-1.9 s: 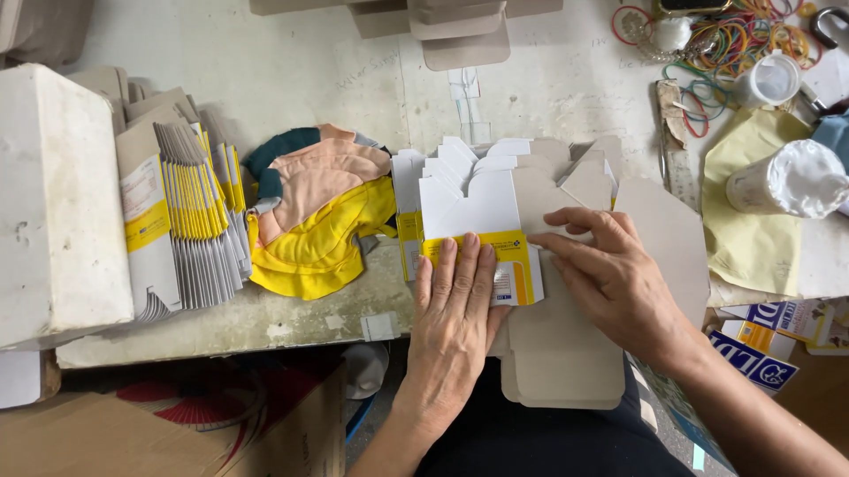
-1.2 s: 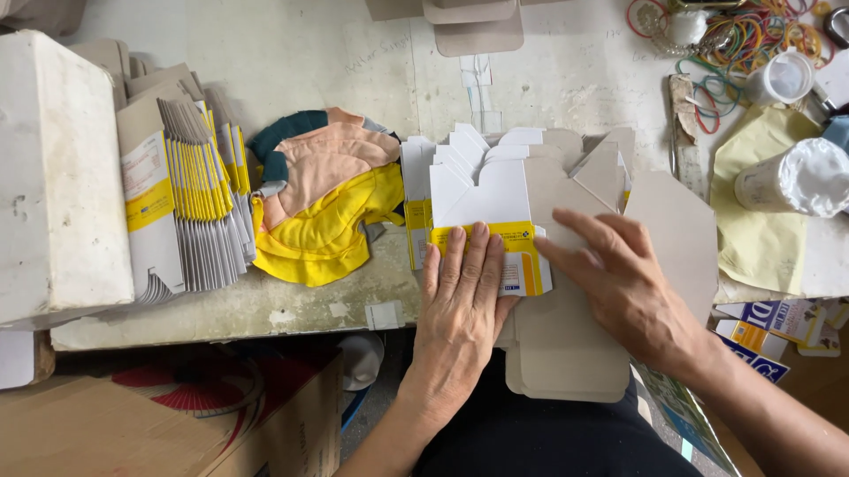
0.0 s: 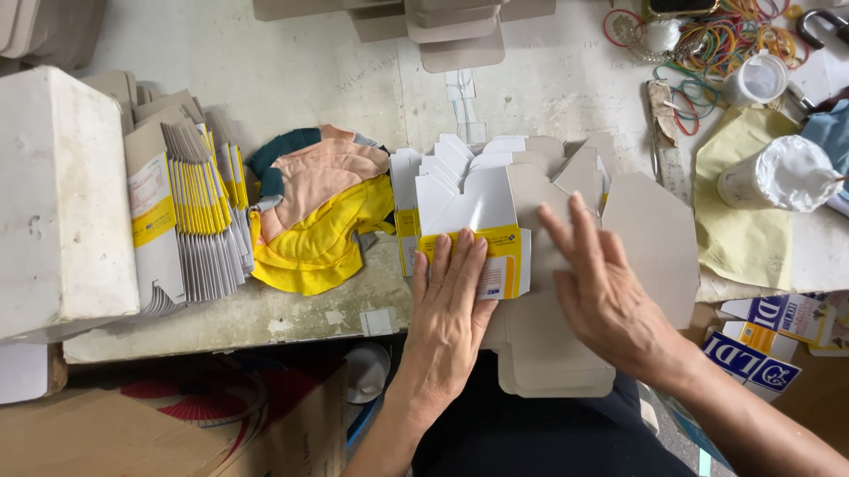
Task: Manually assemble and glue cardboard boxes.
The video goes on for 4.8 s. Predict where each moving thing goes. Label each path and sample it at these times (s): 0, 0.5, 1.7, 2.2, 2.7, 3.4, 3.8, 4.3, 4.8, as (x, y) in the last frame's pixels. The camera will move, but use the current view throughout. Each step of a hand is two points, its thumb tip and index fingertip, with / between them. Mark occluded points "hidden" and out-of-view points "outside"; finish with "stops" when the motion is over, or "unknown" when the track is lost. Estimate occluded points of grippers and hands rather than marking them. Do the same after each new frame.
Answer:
white and yellow carton blank: (537, 262) (539, 261) (510, 255) (507, 260) (534, 307) hidden hidden hidden hidden
white and yellow carton blank: hidden hidden hidden hidden hidden (499, 256) (499, 262) (531, 269) (523, 261)
left hand: (498, 297)/(476, 243) (500, 304)/(484, 249) (502, 305)/(514, 254) (502, 305)/(511, 260) (503, 309)/(504, 272) (482, 312)/(471, 298) (481, 324)/(478, 308) (455, 304)/(434, 242) (487, 306)/(465, 239)
right hand: (569, 273)/(572, 201) (710, 275)/(812, 212) (584, 139)/(617, 24) unknown

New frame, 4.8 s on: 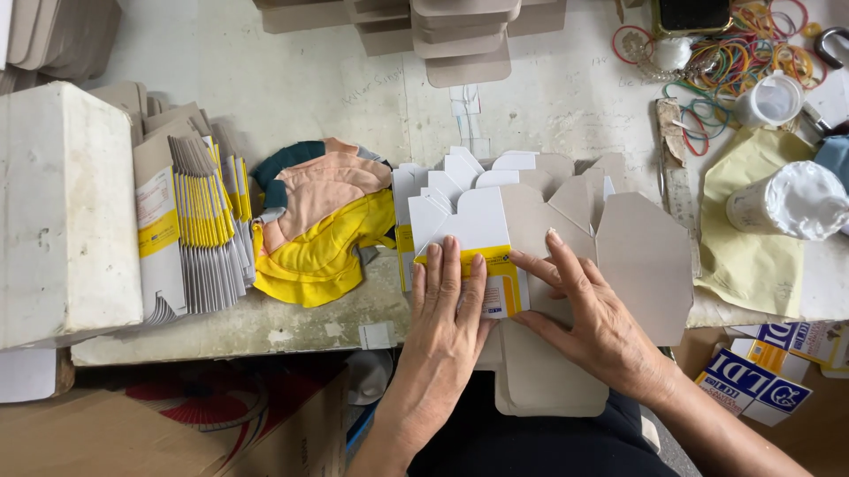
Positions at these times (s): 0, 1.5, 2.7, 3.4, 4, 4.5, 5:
left hand: (493, 321)/(472, 255) (498, 316)/(492, 259) (500, 324)/(498, 261) (497, 313)/(491, 255) (505, 318)/(497, 257) stops
right hand: (522, 321)/(552, 232) (551, 281)/(524, 246) (848, 283)/(820, 233) (550, 283)/(522, 249) (579, 290)/(524, 254) (589, 291)/(532, 259) (725, 285)/(757, 234)

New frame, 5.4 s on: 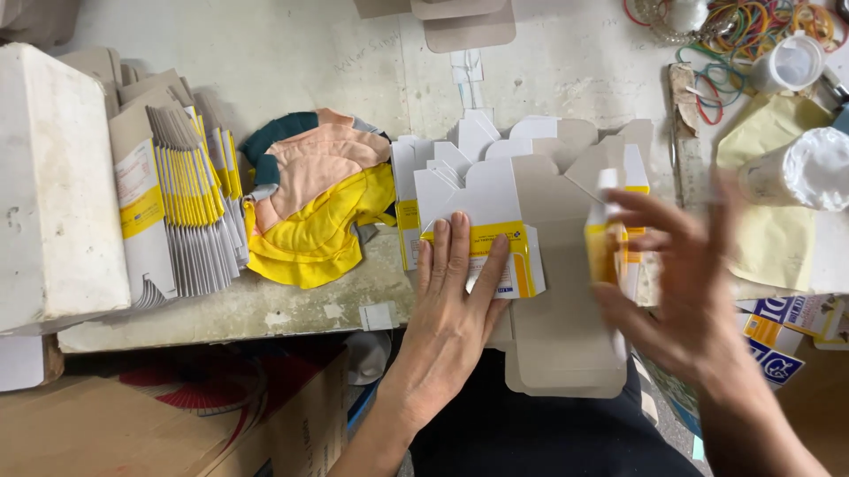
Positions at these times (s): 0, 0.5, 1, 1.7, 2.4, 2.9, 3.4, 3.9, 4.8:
white and yellow carton blank: (533, 254) (548, 256) (542, 260) (526, 256) (526, 262) (531, 261) (522, 258) (533, 271) (643, 315)
stack of folded cartons: (508, 201) (508, 201) (508, 201) (508, 201) (508, 201) (508, 201) (508, 201) (524, 236) (660, 205)
yellow, peach and green cloth pad: (316, 197) (316, 197) (316, 197) (316, 197) (316, 197) (449, 217) (422, 357) (281, 232) (281, 232)
left hand: (505, 300)/(498, 239) (495, 297)/(487, 234) (504, 306)/(498, 251) (506, 306)/(502, 249) (407, 252)/(401, 195) (452, 257)/(484, 194) (450, 387)/(476, 350) (456, 256)/(386, 201) (527, 382)/(370, 238)
right hand: (614, 286)/(713, 183) (553, 279)/(590, 191) (804, 280)/(790, 253) (551, 266)/(609, 214) (542, 270)/(579, 189) (540, 270)/(597, 183) (554, 255)/(594, 181) (558, 254)/(691, 171) (672, 277)/(782, 160)

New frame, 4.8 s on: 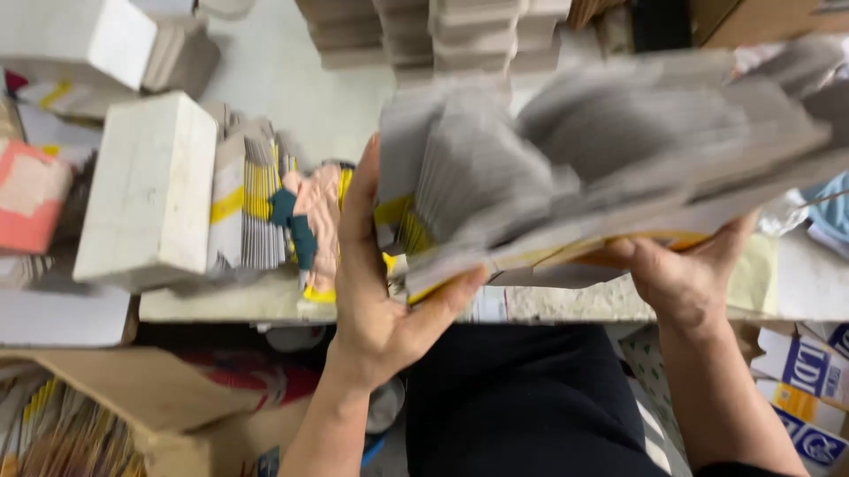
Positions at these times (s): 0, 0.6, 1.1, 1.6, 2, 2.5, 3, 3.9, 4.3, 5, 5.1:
white and yellow carton blank: (570, 249) (545, 256) (530, 260) (537, 286) (519, 286) (506, 286) (509, 294) (513, 291) (509, 289) (510, 277) (511, 276)
stack of folded cartons: (584, 179) (538, 233) (531, 216) (533, 241) (512, 256) (500, 262) (505, 263) (508, 252) stops
left hand: (477, 270)/(382, 162) (485, 281)/(421, 214) (484, 271)/(434, 231) (492, 294)/(443, 260) (476, 287)/(436, 259) (482, 296)/(430, 231) (491, 316)/(459, 246) (488, 306)/(441, 243) (495, 269)/(471, 208) (504, 332)/(480, 261) (502, 331)/(481, 262)
right hand: (610, 243)/(681, 158) (549, 264)/(567, 213) (559, 268)/(563, 238) (568, 292)/(581, 243) (548, 293)/(613, 200) (535, 292)/(611, 203) (544, 293)/(607, 217) (569, 287)/(628, 216) (553, 284)/(589, 216) (535, 280)/(574, 216) (535, 280)/(574, 215)

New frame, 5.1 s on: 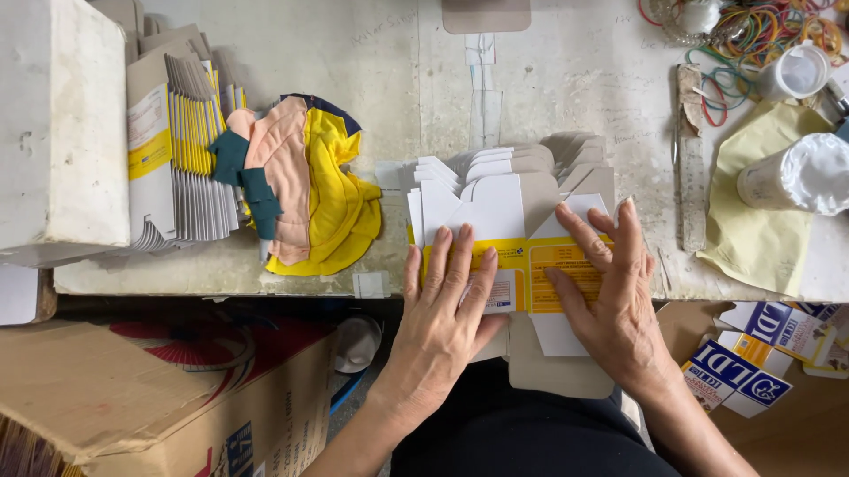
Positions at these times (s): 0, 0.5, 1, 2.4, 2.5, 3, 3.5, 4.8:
white and yellow carton blank: hidden hidden hidden (425, 269) (320, 248) (528, 278) (526, 268) (528, 265)
white and yellow carton blank: (527, 272) (526, 269) (538, 275) (646, 295) (638, 293) hidden hidden hidden
left hand: (507, 330)/(491, 254) (509, 322)/(490, 251) (477, 297)/(480, 243) (355, 285)/(284, 235) (248, 299)/(138, 261) (444, 269)/(451, 228) (507, 315)/(497, 246) (509, 310)/(496, 241)
right hand: (553, 274)/(623, 208) (550, 273)/(604, 206) (565, 264)/(631, 203) (721, 274)/outside (712, 270)/outside (613, 253)/(728, 177) (569, 268)/(655, 202) (568, 284)/(623, 215)

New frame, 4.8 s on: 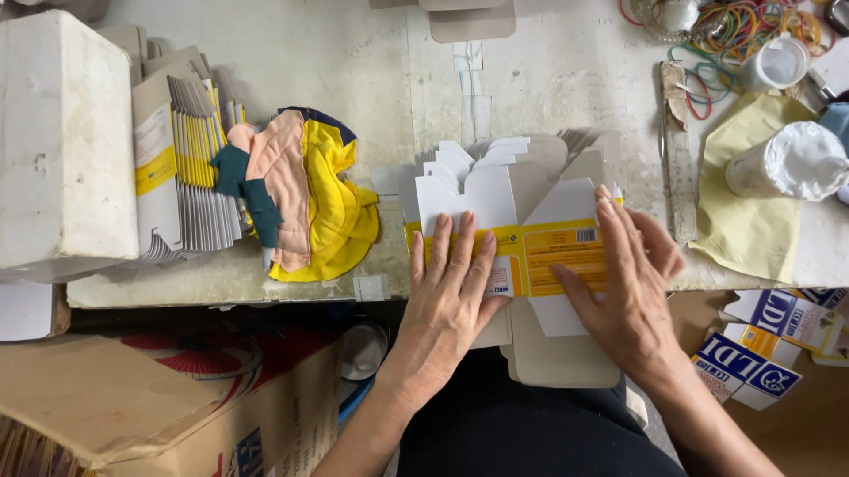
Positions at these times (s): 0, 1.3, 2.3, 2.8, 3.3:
left hand: (504, 304)/(488, 236) (509, 305)/(493, 237) (531, 276)/(515, 218) (539, 379)/(527, 348) (410, 235)/(391, 211)
right hand: (561, 275)/(607, 206) (581, 323)/(593, 283) (548, 275)/(549, 222) (540, 279)/(553, 225) (542, 270)/(665, 196)

